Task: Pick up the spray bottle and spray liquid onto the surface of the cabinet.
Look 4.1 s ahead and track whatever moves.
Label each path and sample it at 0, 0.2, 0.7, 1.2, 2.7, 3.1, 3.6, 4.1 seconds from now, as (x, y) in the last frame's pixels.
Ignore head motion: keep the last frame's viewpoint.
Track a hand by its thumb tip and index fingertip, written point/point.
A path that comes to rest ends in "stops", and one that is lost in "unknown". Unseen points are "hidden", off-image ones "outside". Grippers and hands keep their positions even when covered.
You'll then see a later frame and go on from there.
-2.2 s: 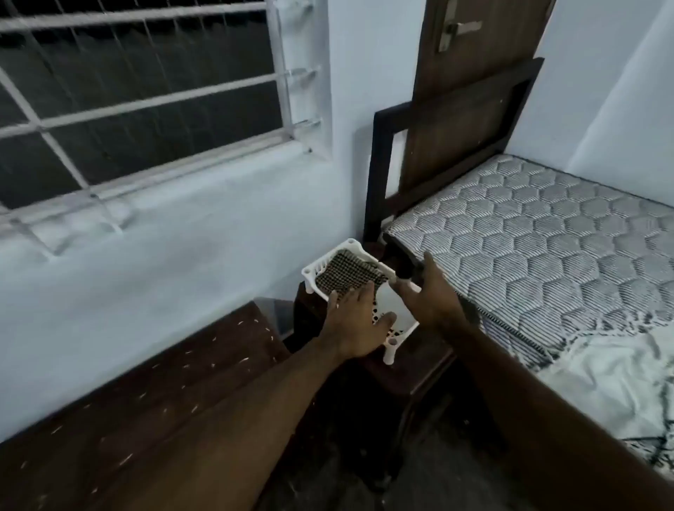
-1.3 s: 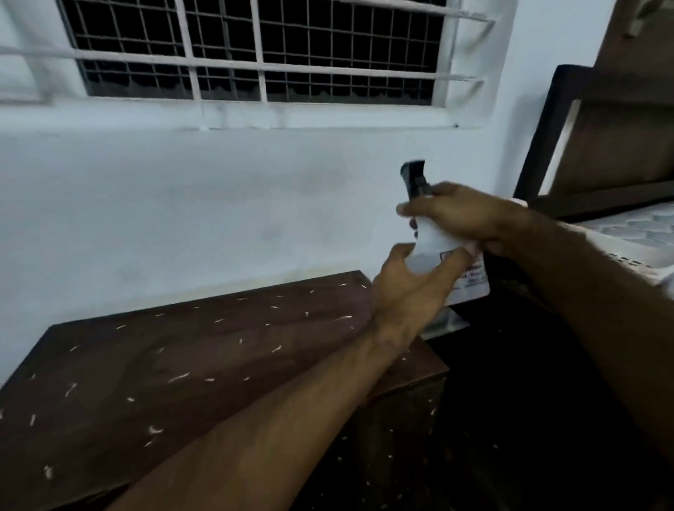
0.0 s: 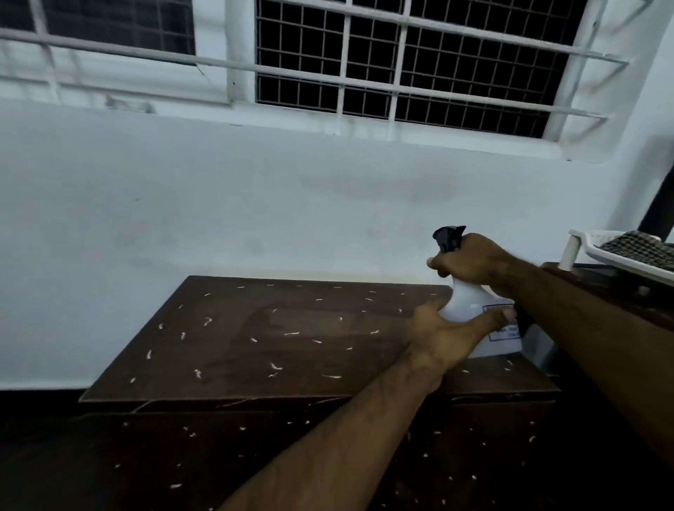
white spray bottle with black trigger: (474, 303) (430, 298) (327, 301) (239, 321) outside outside outside outside
left hand: (509, 310)/(478, 311) (466, 315)/(436, 307) (350, 328)/(335, 325) (256, 342)/(243, 334) outside outside outside/(435, 507) outside
right hand: (429, 263)/(439, 274) (389, 255)/(397, 267) (289, 254)/(299, 272) (203, 264)/(212, 284) (147, 489)/(210, 448) (298, 477)/(353, 451) (352, 385)/(386, 416) (428, 399)/(440, 424)

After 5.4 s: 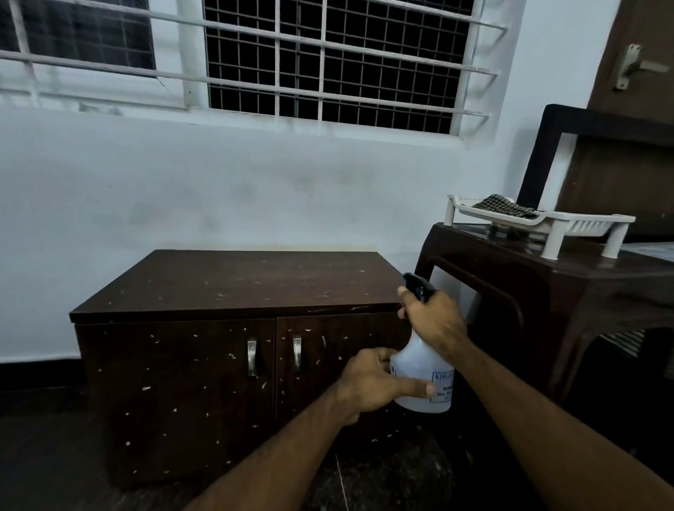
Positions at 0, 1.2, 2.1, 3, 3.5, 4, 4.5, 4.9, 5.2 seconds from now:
white spray bottle with black trigger: (423, 358) (318, 422) (150, 474) outside outside outside outside outside outside
left hand: (435, 392)/(414, 367) (321, 474)/(312, 427) outside/(159, 461) outside outside outside outside outside outside
right hand: (401, 287)/(402, 315) (299, 340)/(304, 364) (120, 381)/(135, 403) (92, 466)/(120, 483) (105, 506)/outside (141, 491)/outside (192, 482)/(209, 497) (232, 473)/(245, 503) (217, 469)/(231, 484)

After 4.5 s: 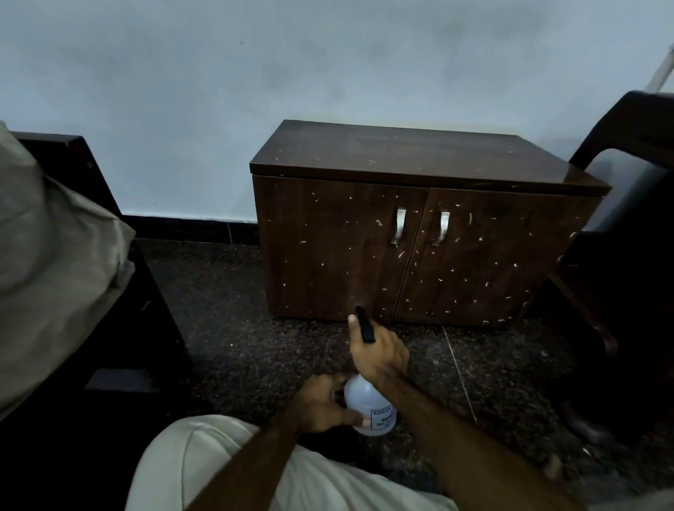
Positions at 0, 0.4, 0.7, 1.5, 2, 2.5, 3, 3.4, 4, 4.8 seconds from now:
white spray bottle with black trigger: (368, 388) (379, 396) (376, 387) (411, 335) (450, 336) (461, 354) (437, 389) (456, 399) (488, 390) (500, 362)
left hand: (371, 428)/(365, 385) (371, 430)/(370, 392) (372, 422)/(372, 380) (414, 372)/(401, 324) (450, 373)/(443, 325) (474, 392)/(451, 345) (450, 425)/(422, 388) (470, 433)/(440, 400) (496, 418)/(474, 381) (506, 401)/(489, 352)
right hand: (351, 316)/(358, 331) (381, 317)/(383, 342) (371, 311)/(373, 326) (395, 255)/(402, 287) (441, 249)/(438, 280) (450, 268)/(447, 297) (445, 310)/(432, 334) (476, 328)/(457, 350) (523, 333)/(496, 348) (519, 295)/(502, 308)

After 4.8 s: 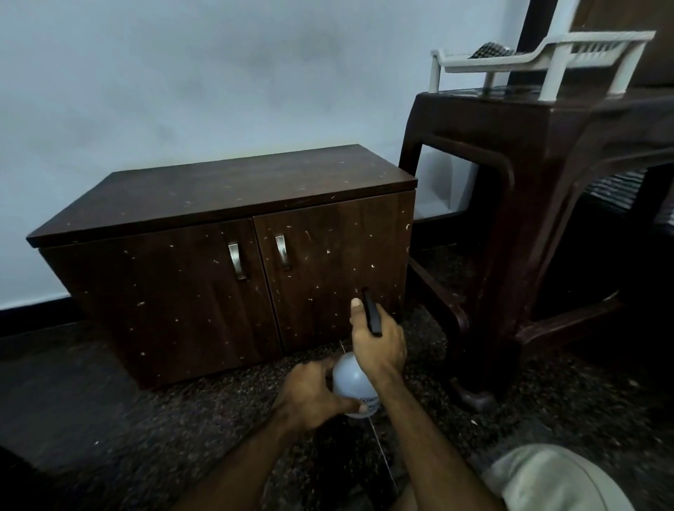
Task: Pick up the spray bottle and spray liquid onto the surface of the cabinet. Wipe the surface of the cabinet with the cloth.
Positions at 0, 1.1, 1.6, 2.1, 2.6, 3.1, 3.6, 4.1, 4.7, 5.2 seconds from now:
white spray bottle with black trigger: (359, 371) (356, 329) (302, 334) (274, 338) (293, 252) (433, 44) outside outside outside outside
checkered cloth: (493, 51) (493, 51) (493, 51) (493, 51) (493, 51) (493, 51) (493, 51) (511, 42) (495, 48) (408, 68)
left hand: (368, 409)/(356, 361) (373, 363)/(361, 324) (327, 362)/(316, 336) (312, 356)/(288, 354) (326, 288)/(299, 261) (453, 95)/(408, 79) outside (512, 47)/(505, 44) (487, 49)/(479, 52) (390, 24)/(387, 46)
right hand: (358, 300)/(355, 315) (335, 250)/(341, 275) (270, 254)/(286, 281) (218, 265)/(246, 289) (248, 172)/(281, 201) outside outside outside (509, 61)/(511, 46) (431, 44)/(429, 40)

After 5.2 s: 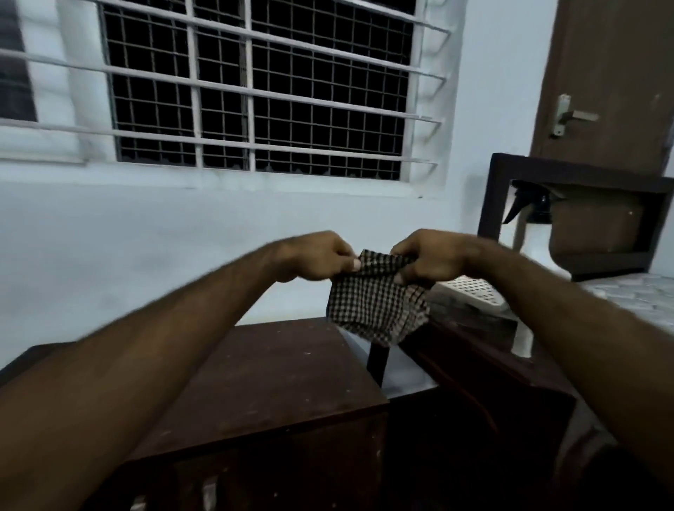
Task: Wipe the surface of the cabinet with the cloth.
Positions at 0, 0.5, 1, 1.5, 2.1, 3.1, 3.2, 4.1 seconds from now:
checkered cloth: (377, 297) (337, 381) (329, 377) (325, 367) (311, 321) (311, 331) (310, 330) (290, 324)
left hand: (359, 262)/(356, 274) (310, 393)/(332, 386) (321, 385)/(318, 369) (320, 370)/(317, 365) (303, 320)/(298, 328) (306, 331)/(304, 333) (305, 330)/(305, 332) (285, 325)/(286, 318)
right hand: (399, 281)/(397, 280) (368, 407)/(340, 389) (340, 384)/(341, 364) (331, 371)/(333, 360) (313, 323)/(317, 326) (315, 329)/(323, 326) (312, 326)/(320, 322) (290, 325)/(302, 311)

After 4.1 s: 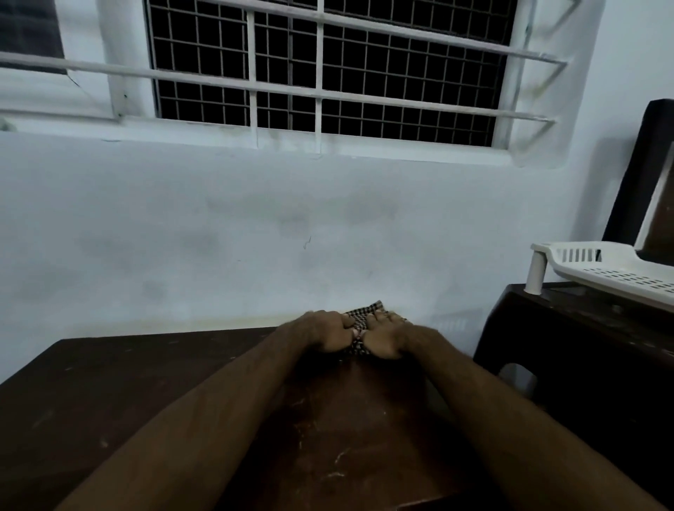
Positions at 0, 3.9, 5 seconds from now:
checkered cloth: (361, 327) (321, 346) (284, 387)
left hand: (358, 329)/(355, 319) (315, 354)/(315, 348) (273, 404)/(278, 383)
right hand: (361, 328)/(371, 310) (329, 355)/(341, 334) (282, 399)/(304, 366)

